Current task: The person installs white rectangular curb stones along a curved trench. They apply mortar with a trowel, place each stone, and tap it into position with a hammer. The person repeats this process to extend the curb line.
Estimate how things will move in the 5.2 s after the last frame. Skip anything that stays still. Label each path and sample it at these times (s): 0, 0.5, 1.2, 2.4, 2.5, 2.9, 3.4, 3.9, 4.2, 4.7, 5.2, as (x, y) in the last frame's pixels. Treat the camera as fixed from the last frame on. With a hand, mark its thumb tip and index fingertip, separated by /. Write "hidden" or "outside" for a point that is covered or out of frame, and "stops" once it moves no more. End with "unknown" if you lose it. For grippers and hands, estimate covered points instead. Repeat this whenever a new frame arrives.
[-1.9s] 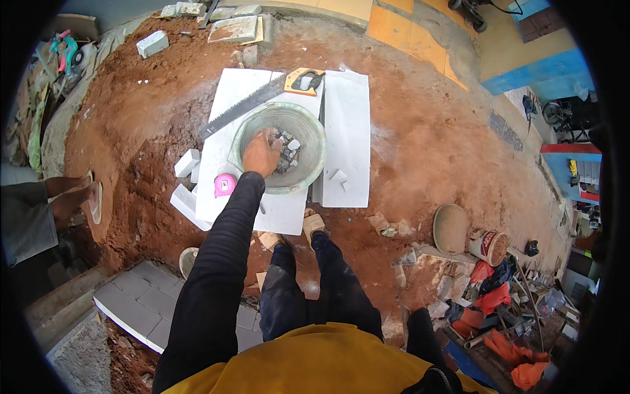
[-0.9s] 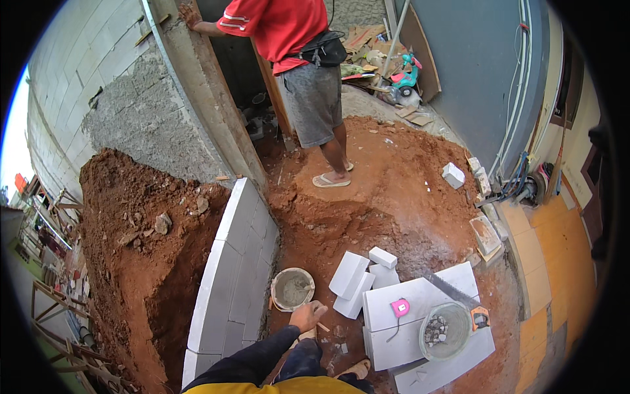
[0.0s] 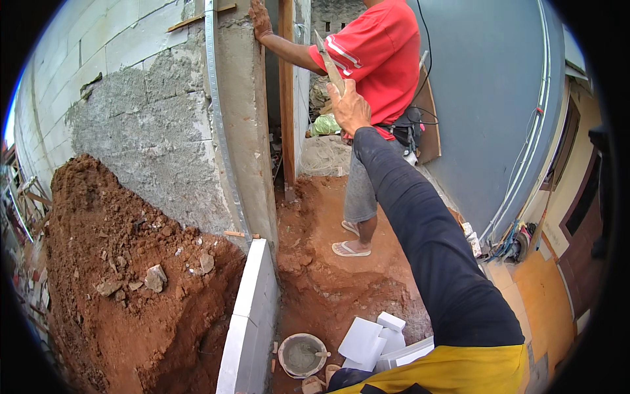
wooden-handled hatchet: (332, 69) (338, 104) (356, 326) (274, 233) (273, 233) (270, 239) (272, 240) (276, 237) (271, 241) (276, 241) (276, 242)
small metal nail: hidden hidden (247, 274) (254, 241) stops
left hand: outside (236, 393)/(234, 393) (244, 276)/(244, 275) (257, 244)/(254, 243) (257, 244)/(255, 244) (257, 245)/(257, 245) (257, 246)/(256, 247) (263, 254)/(250, 246) (265, 263)/(247, 253) stops
right hand: (331, 87)/(346, 88) (330, 119)/(342, 120) (353, 334)/(358, 338) (281, 243)/(286, 239) (281, 242)/(286, 239) (279, 245)/(285, 239) (281, 245)/(285, 238) (283, 243)/(288, 236) (280, 247)/(284, 240) stops

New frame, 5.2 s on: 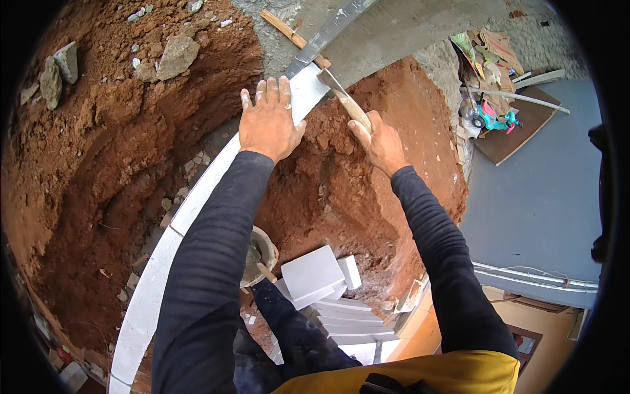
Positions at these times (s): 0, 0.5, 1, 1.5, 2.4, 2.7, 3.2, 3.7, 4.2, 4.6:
wooden-handled hatchet: (348, 101) (344, 101) (366, 88) (363, 91) (346, 141) (314, 321) (346, 370) (363, 364) hidden hidden
left hand: (299, 120)/(281, 78) (299, 120)/(281, 78) (298, 120)/(281, 79) (298, 121)/(280, 79) (293, 121)/(278, 77) (288, 153)/(300, 112) (206, 346)/(205, 328) (194, 345)/(183, 330) (190, 341)/(179, 331) (242, 344)/(227, 325)
right hand: (349, 123)/(367, 121) (347, 127)/(362, 127) (358, 121)/(366, 120) (352, 117)/(367, 120) (348, 173)/(354, 180) (300, 329)/(304, 323) (323, 381)/(339, 379) (344, 353)/(359, 353) (318, 273)/(334, 280) (317, 267)/(336, 267)

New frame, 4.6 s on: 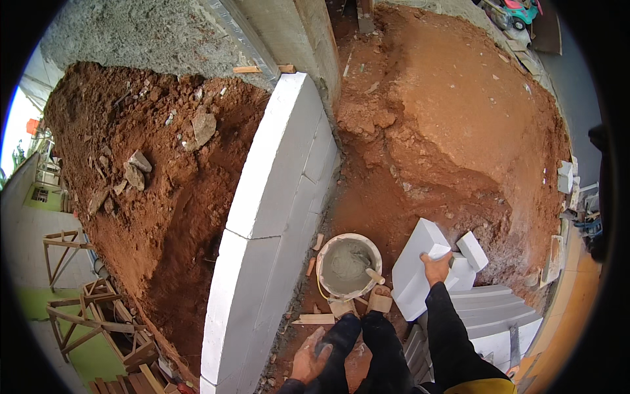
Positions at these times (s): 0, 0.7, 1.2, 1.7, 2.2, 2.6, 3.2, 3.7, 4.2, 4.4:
cut white concrete block: (418, 262) (272, 127) (234, 97) (253, 101) (254, 94) (253, 100) (272, 91) (266, 96) (266, 106) (245, 106)
left hand: (332, 347)/(320, 329) (283, 228)/(255, 148) (211, 133)/(191, 90) (235, 131)/(213, 92) (233, 122)/(212, 83) (231, 131)/(211, 83) (291, 71)/(247, 61) (237, 64)/(228, 69) (281, 61)/(240, 52) (254, 62)/(240, 65)
right hand: (422, 254)/(447, 248) (270, 63)/(336, 61) (238, 67)/(272, 84) (254, 76)/(287, 91) (250, 69)/(286, 87) (273, 75)/(287, 93) (482, 260)/(480, 251) (491, 324)/(496, 315) (432, 378)/(428, 379) (403, 392)/(402, 391)

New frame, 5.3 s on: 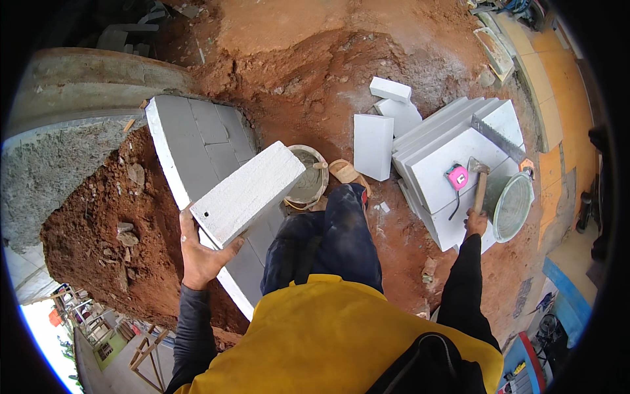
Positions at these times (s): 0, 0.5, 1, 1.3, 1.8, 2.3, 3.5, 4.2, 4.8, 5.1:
wooden-handled hatchet: (480, 187) (323, 181) (269, 141) (284, 144) (208, 83) (300, 152) (228, 101) (257, 110) (260, 105) (272, 125)
cut white concrete block: (248, 194) (244, 178) (241, 175) (243, 179) (249, 176) (264, 124) (226, 172) (237, 175) stops
left hand: (235, 241)/(197, 199) (232, 232)/(188, 194) (234, 232)/(190, 196) (235, 240)/(191, 199) (128, 233)/(144, 149) (266, 139)/(242, 98) (223, 241)/(177, 201) (235, 240)/(191, 201) (235, 242)/(190, 205) (230, 239)/(184, 204)
right hand: (467, 211)/(473, 213) (365, 212)/(381, 193) (321, 193)/(344, 166) (324, 180)/(341, 162) (302, 134)/(286, 137) (293, 143)/(278, 130) (284, 168)/(316, 135) (296, 165)/(329, 142) (312, 168)/(338, 149) (322, 160)/(347, 151)

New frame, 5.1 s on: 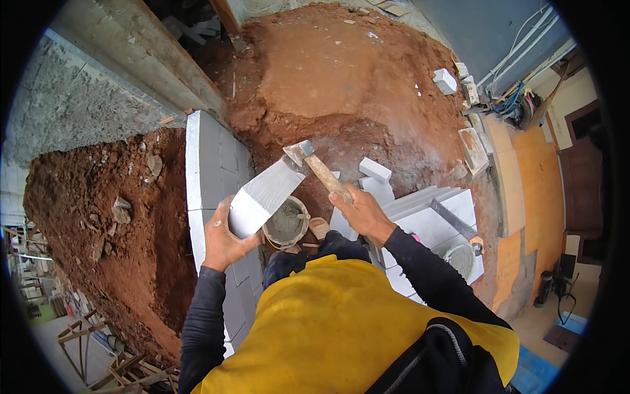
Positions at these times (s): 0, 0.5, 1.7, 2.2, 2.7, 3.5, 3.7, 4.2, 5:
wooden-handled hatchet: (320, 169) (334, 158) (336, 178) (328, 176) (313, 176) (273, 182) (236, 179) (209, 175) (211, 173)
cut white concrete block: (266, 197) (243, 198) (179, 141) (179, 137) (178, 130) (178, 128) (179, 126) stops
left hand: (255, 231)/(229, 198) (240, 231)/(209, 200) (178, 120)/(160, 123) (176, 116)/(158, 120) (179, 144)/(156, 140) (179, 145)/(158, 145) (182, 142)/(161, 144) (184, 138)/(166, 140) (185, 138)/(168, 141)
right hand: (331, 196)/(341, 198) (337, 183)/(344, 190) (332, 189)/(345, 193) (326, 189)/(338, 189) (306, 178)/(316, 183) (273, 192)/(279, 187) (248, 192)/(247, 176) (224, 182)/(211, 169) (222, 178)/(213, 165)

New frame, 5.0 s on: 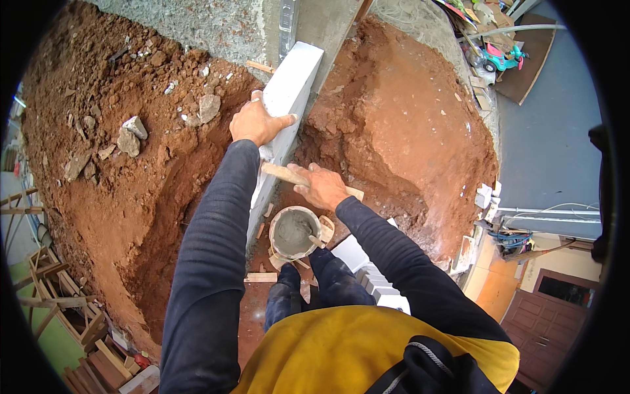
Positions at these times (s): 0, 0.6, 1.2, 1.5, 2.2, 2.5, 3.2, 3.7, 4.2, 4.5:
wooden-handled hatchet: (285, 174) (293, 174) (290, 170) (336, 200) (347, 72) (353, 72) (364, 274) (357, 297) (401, 312) (398, 321)
cut white concrete block: (290, 91) (293, 83) (292, 86) (294, 81) (282, 107) (283, 108) (290, 90) (259, 95) (288, 161) (284, 239)
left hand: (292, 121)/(258, 101) (296, 121)/(261, 101) (296, 120)/(260, 102) (296, 118)/(263, 92) (311, 115)/(281, 85) (311, 111)/(281, 82) (297, 115)/(264, 83) (272, 70)/(255, 61) (284, 162)/(261, 118) (279, 257)/(252, 207)
right hand: (298, 190)/(293, 167) (304, 189)/(300, 166) (299, 188)/(299, 166) (341, 213)/(345, 212) (342, 85)/(360, 94) (348, 80)/(364, 92) (355, 283)/(362, 285) (353, 304)/(354, 304) (390, 318)/(394, 321) (387, 324)/(391, 331)

